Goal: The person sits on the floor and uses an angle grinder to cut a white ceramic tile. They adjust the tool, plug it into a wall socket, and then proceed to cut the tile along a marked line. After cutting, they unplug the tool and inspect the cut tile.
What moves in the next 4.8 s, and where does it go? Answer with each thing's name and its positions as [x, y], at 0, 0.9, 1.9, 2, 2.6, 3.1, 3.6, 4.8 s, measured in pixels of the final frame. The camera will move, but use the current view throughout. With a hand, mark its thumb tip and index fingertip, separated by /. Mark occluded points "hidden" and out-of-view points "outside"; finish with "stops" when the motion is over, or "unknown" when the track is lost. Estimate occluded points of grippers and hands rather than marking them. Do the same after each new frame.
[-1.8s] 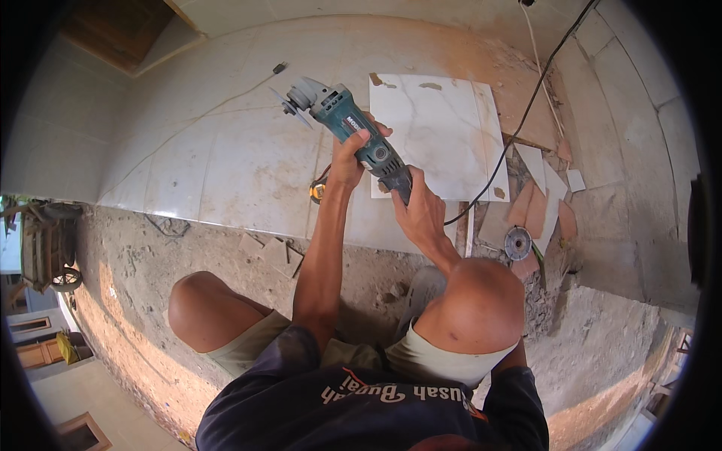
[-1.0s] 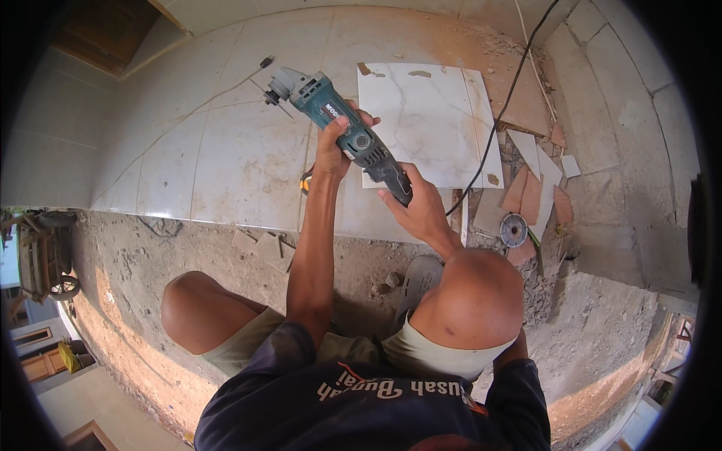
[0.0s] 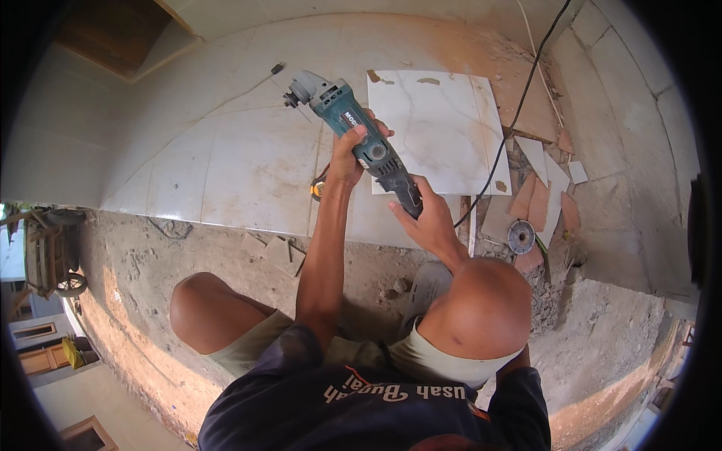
teal angle grinder with blue disc: [353, 124] [369, 127] [382, 133] [392, 128] [530, 207] [577, 341] [573, 320] [580, 315]
left hand: [361, 128]/[371, 115] [375, 133]/[382, 120] [401, 138]/[402, 126] [414, 137]/[412, 126] [545, 234]/[538, 202] [530, 262]/[543, 244] [526, 271]/[538, 256] [521, 259]/[532, 243]
right hand: [393, 205]/[407, 182] [397, 210]/[410, 188] [402, 214]/[426, 181] [406, 212]/[434, 177] [497, 231]/[525, 219] [555, 335]/[551, 340] [559, 315]/[554, 319] [558, 312]/[549, 321]

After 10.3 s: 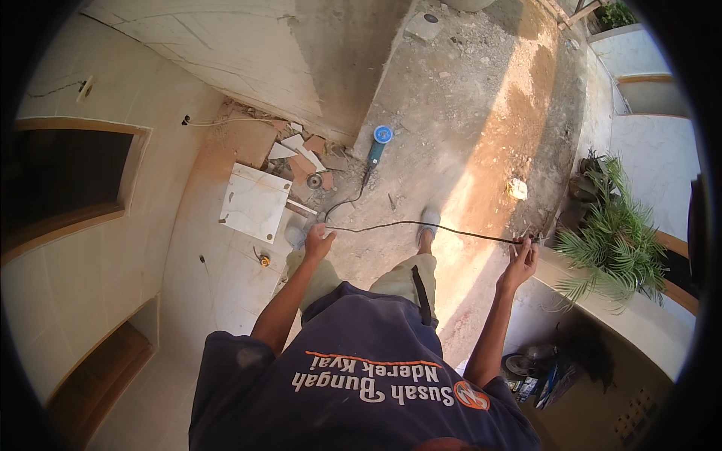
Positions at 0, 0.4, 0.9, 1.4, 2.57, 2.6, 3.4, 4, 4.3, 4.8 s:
teal angle grinder with blue disc: [376, 151] [376, 151] [378, 150] [403, 152] [412, 152] [411, 152] [416, 155] [419, 152] [426, 155] [428, 156]
black power plug with cord: [530, 240] [492, 168] [424, 172] hidden hidden hidden hidden [428, 168] hidden hidden
left hand: [334, 232]/[321, 224] [397, 216]/[383, 207] [384, 162]/[370, 153] [413, 155]/[403, 150] [418, 149]/[418, 150] [418, 149]/[418, 150] [425, 157]/[424, 153] [428, 156]/[419, 146] [430, 164]/[419, 147] [421, 148]/[426, 145]
right hand: [527, 240]/[522, 240] [488, 169]/[486, 171] [428, 171]/[428, 167] [417, 154]/[417, 143] [426, 153]/[419, 148] [426, 154]/[419, 149] [428, 158]/[425, 154] [427, 153]/[429, 139] [421, 148]/[419, 142] [430, 148]/[423, 143]

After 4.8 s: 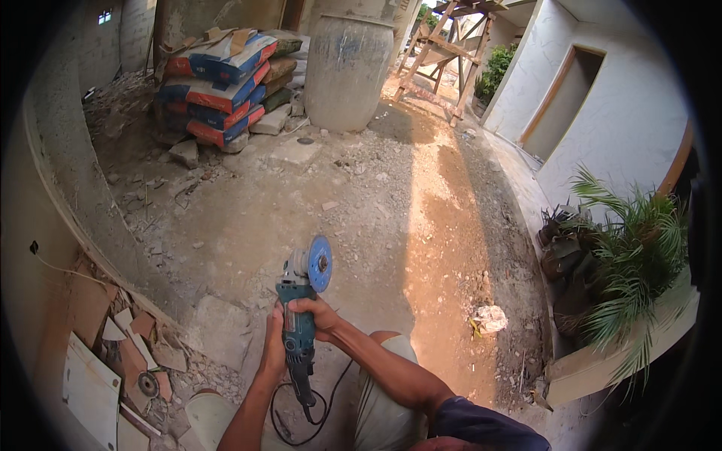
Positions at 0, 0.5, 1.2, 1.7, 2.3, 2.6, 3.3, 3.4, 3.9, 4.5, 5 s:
teal angle grinder with blue disc: [298, 321] [308, 323] [324, 326] [320, 307] [295, 293] [286, 318] [257, 332] [260, 331] [267, 335] [232, 381] [222, 360]
left hand: [274, 305]/[293, 300] [308, 333]/[310, 325] [337, 356]/[312, 326] [332, 336]/[302, 315] [312, 329]/[284, 314] [245, 299]/[282, 293] [211, 309]/[246, 297] [213, 308]/[246, 295] [217, 307]/[249, 293] [167, 362]/[185, 355] [157, 366]/[183, 322]
right hand: [294, 302]/[283, 296] [309, 322]/[277, 300] [341, 324]/[300, 309] [325, 305]/[299, 284] [285, 291]/[291, 285] [270, 323]/[279, 302] [285, 310]/[287, 304] [285, 311]/[286, 304] [289, 308]/[289, 302] [335, 393]/[310, 370] [314, 385]/[293, 353]

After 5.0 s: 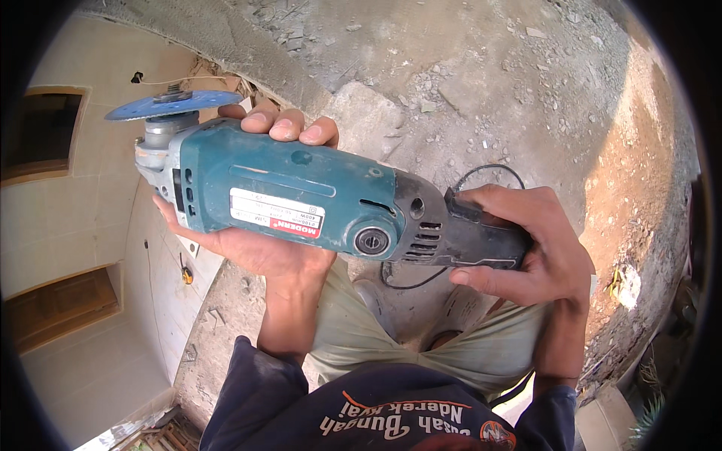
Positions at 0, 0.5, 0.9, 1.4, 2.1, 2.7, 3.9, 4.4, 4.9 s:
teal angle grinder with blue disc: [296, 194] [304, 186] [305, 182] [279, 161] [306, 149] [334, 159] [336, 141] [335, 134] [344, 134]
left hand: [155, 207]/[226, 107] [168, 186]/[224, 103] [179, 177]/[247, 100] [169, 174]/[226, 114] [180, 166]/[251, 103] [186, 162]/[277, 87] [226, 116]/[302, 81] stops
right hand: [462, 287]/[457, 209] [458, 261]/[469, 173] [461, 259]/[475, 176] [463, 227]/[474, 175] [442, 212]/[458, 169] [410, 213]/[429, 202] [390, 222]/[410, 206] [389, 209]/[418, 185] [388, 200]/[429, 181]

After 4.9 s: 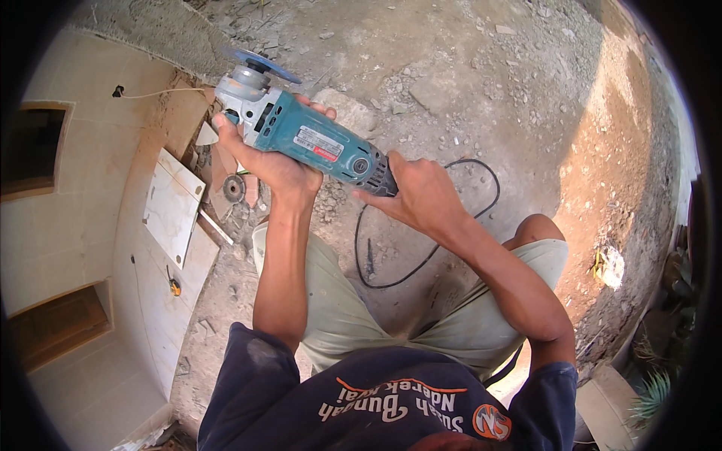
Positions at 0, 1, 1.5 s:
teal angle grinder with blue disc: [316, 140] [398, 192] [423, 208]
left hand: [214, 127]/[280, 90] [345, 121]/[402, 123] [383, 131]/[432, 143]
right hand: [360, 199]/[399, 178] [472, 81]/[428, 68] [460, 101]/[432, 65]

